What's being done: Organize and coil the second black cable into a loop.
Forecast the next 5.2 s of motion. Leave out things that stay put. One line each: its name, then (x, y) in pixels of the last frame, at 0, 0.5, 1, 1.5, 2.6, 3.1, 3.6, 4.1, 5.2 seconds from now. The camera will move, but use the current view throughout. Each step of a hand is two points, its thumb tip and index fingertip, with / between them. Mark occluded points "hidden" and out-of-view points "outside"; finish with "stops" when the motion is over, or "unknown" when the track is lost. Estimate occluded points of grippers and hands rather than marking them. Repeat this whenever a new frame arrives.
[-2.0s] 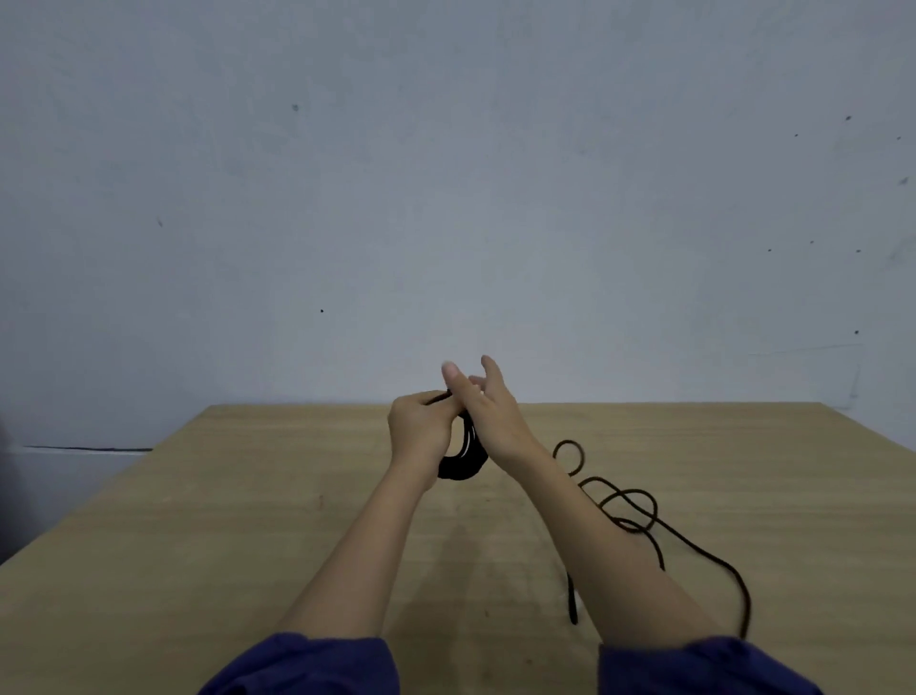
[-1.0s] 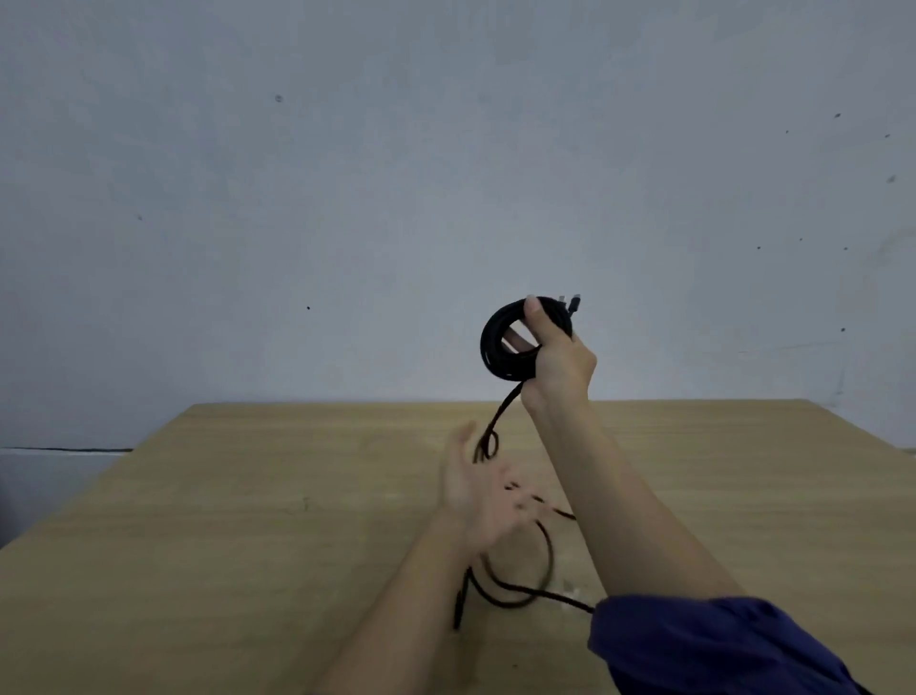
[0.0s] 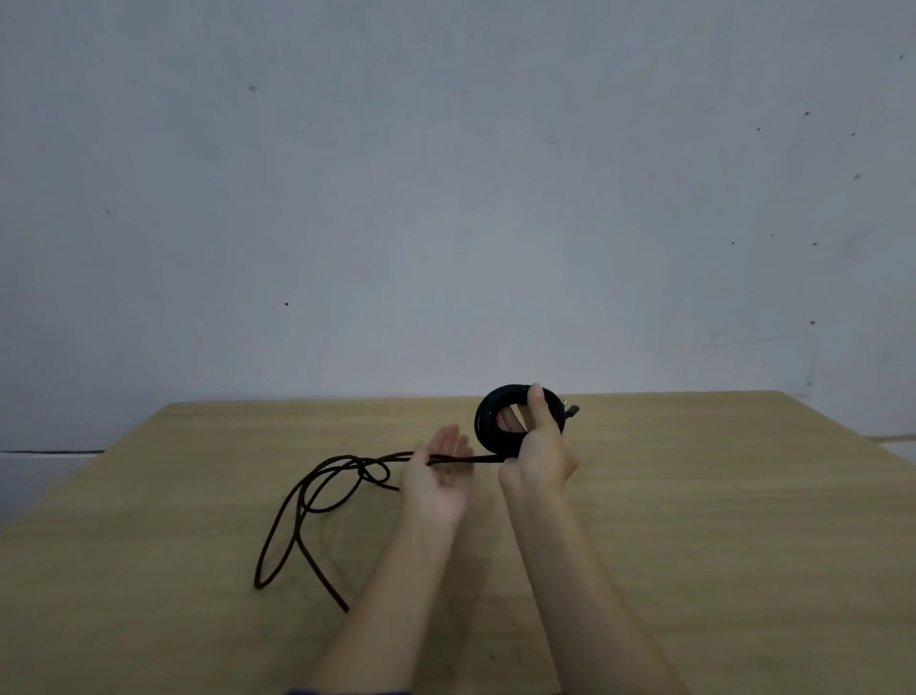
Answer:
black cable: (508, 426) (460, 479) (447, 503) (429, 541) (328, 518) (331, 497) (340, 502) (278, 521) (324, 521)
left hand: (433, 439)/(460, 432) (474, 418)/(482, 450) (478, 451)/(470, 468) (482, 530)/(465, 506) (357, 479)/(325, 487) (351, 457)/(325, 468) (359, 465)/(334, 476) (295, 471)/(264, 488) (335, 479)/(309, 487)
right hand: (520, 387)/(522, 400) (443, 446)/(452, 453) (450, 467)/(455, 479) (486, 473)/(434, 461) (654, 444)/(644, 438) (628, 450)/(607, 434) (530, 474)/(546, 464) (743, 479)/(735, 456) (527, 483)/(521, 473)

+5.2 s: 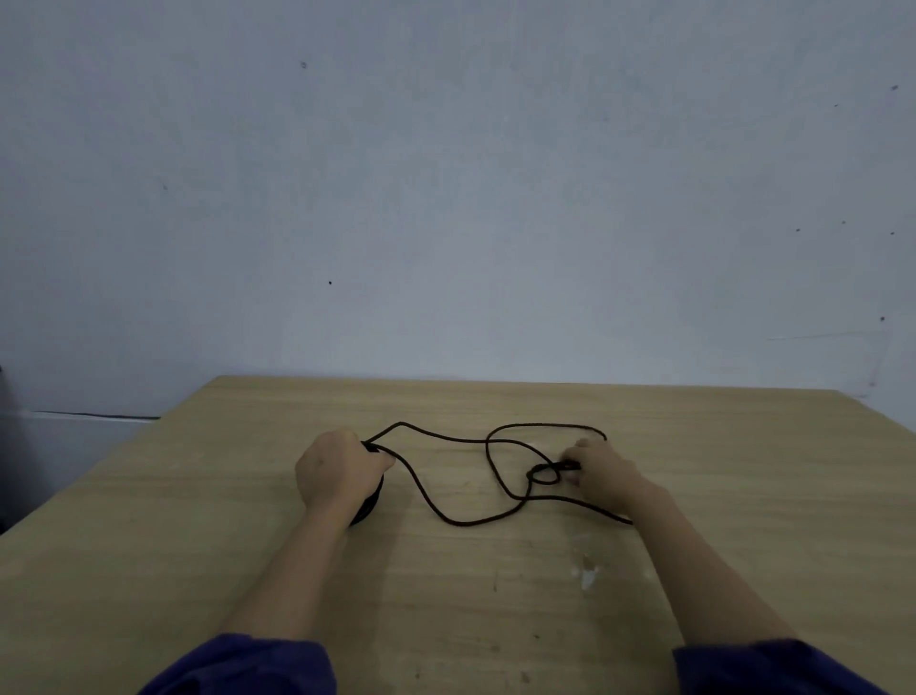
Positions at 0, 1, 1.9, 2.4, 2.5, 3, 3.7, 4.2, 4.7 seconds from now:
black cable: (368, 494) (423, 490) (441, 457) (468, 446) (468, 444) (480, 395) (643, 395) (629, 458) (676, 466)
left hand: (379, 454)/(355, 461) (458, 456)/(431, 454) (455, 399)/(438, 422) (419, 373)/(456, 396) (413, 376)/(450, 396) (434, 365)/(409, 388) (491, 457)/(490, 446) (481, 464)/(473, 447) (316, 442)/(330, 435)
right hand: (567, 470)/(561, 460) (465, 468)/(456, 401) (480, 436)/(495, 466) (430, 423)/(445, 393) (436, 425)/(447, 397) (474, 373)/(485, 359) (647, 368)/(661, 378) (633, 434)/(647, 449) (686, 437)/(700, 461)

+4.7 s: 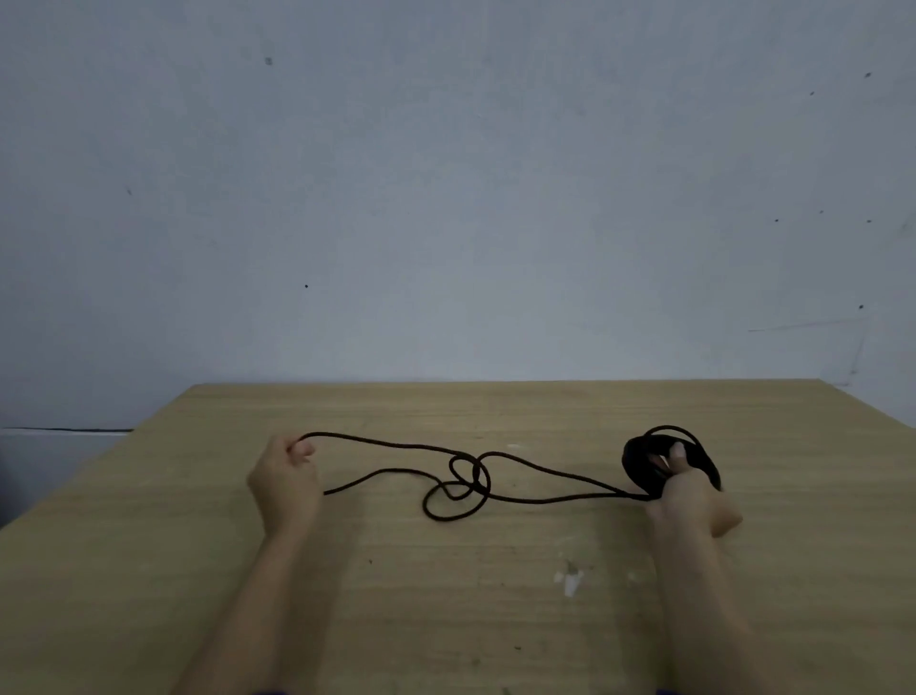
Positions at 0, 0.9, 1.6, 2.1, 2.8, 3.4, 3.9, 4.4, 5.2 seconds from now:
black cable: (658, 464) (640, 459) (670, 463) (656, 458) (665, 455) (576, 440) (492, 482) (486, 491) (485, 521)
left hand: (290, 453)/(306, 445) (456, 516)/(417, 515) (366, 511)/(381, 509) (375, 470)/(375, 449) (353, 465)/(347, 480) (506, 441)/(563, 489) (474, 422)/(505, 457) (496, 428)/(491, 469) (501, 447)/(494, 467)
right hand: (669, 434)/(684, 458) (651, 430)/(669, 443) (688, 438)/(700, 455) (672, 441)/(693, 457) (675, 435)/(692, 453) (586, 414)/(598, 425) (497, 452)/(505, 441) (488, 467)/(486, 451) (479, 469)/(517, 414)

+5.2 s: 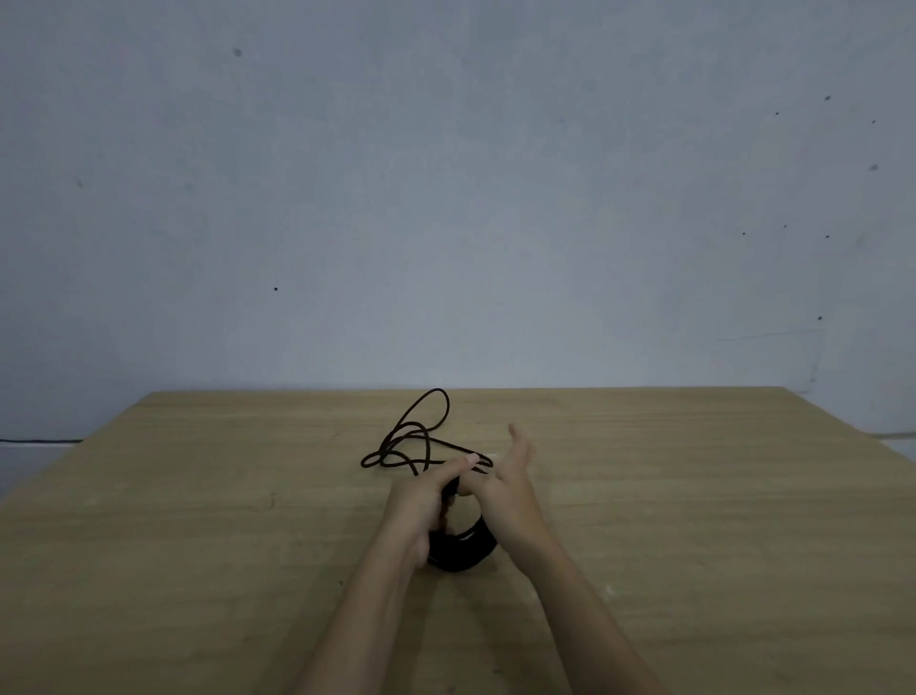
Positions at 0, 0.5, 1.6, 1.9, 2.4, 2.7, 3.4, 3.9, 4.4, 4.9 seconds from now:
black cable: (461, 537) (411, 543) (396, 462) (433, 475) (440, 424) (442, 441) (533, 394) (574, 428) (526, 428) (517, 450)
left hand: (478, 459)/(471, 480) (468, 519)/(454, 500) (399, 402)/(379, 438) (444, 415)/(411, 447) (409, 362)/(411, 393) (424, 377)/(427, 409) (480, 512)/(440, 531) (255, 441)/(242, 470) (488, 432)/(534, 511) (478, 469)/(500, 474)
right hand: (455, 483)/(494, 424) (460, 475)/(426, 446) (467, 414)/(518, 433) (401, 352)/(417, 326) (402, 446)/(408, 408) (398, 454)/(412, 399) (540, 365)/(546, 379) (593, 405)/(596, 420) (542, 405)/(536, 416) (535, 424)/(538, 431)

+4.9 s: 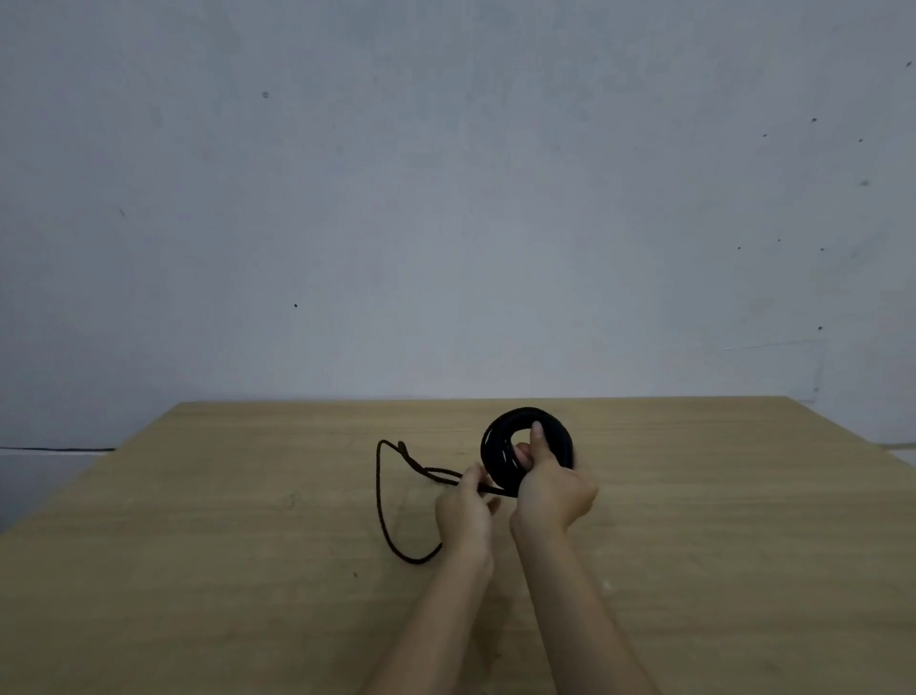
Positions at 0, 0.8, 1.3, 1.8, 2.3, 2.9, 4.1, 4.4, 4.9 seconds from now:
black cable: (518, 451) (467, 495) (444, 496) (411, 524) (403, 527) (367, 518) (427, 464) (450, 516) (464, 518)
left hand: (482, 470)/(503, 474) (497, 432)/(470, 457) (456, 439)/(440, 460) (458, 502)/(436, 497) (449, 508)/(411, 497) (416, 513)/(403, 495) (444, 424)/(430, 434) (459, 460)/(453, 476) (478, 462)/(456, 490)
right hand: (535, 427)/(538, 434) (475, 450)/(475, 466) (455, 470)/(462, 492) (573, 436)/(567, 439) (557, 464)/(564, 421) (511, 475)/(522, 479) (450, 469)/(450, 472) (450, 457)/(464, 459) (489, 442)/(463, 429)

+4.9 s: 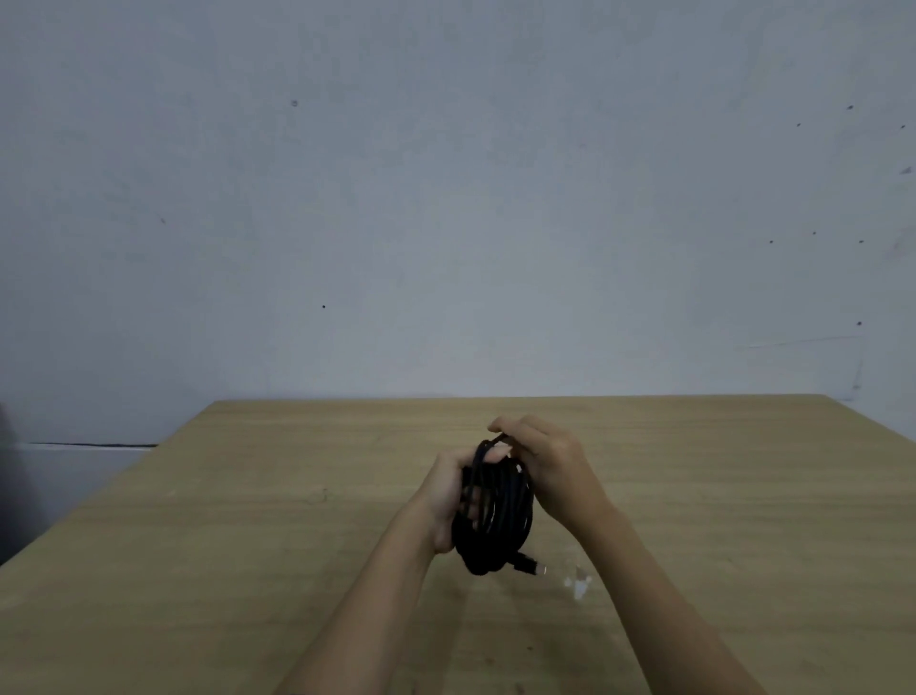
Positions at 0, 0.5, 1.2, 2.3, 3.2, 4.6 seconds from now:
black cable: (494, 513) (477, 517) (491, 498) (484, 492) (482, 504) (480, 511)
left hand: (507, 457)/(487, 485) (487, 461)/(474, 486) (483, 441)/(480, 458) (451, 440)/(456, 461) (453, 456)/(454, 474) (464, 471)/(476, 491)
right hand: (517, 438)/(491, 425) (509, 479)/(479, 468) (500, 462)/(485, 455) (495, 469)/(474, 472) (488, 507)/(478, 511) (498, 460)/(484, 467)

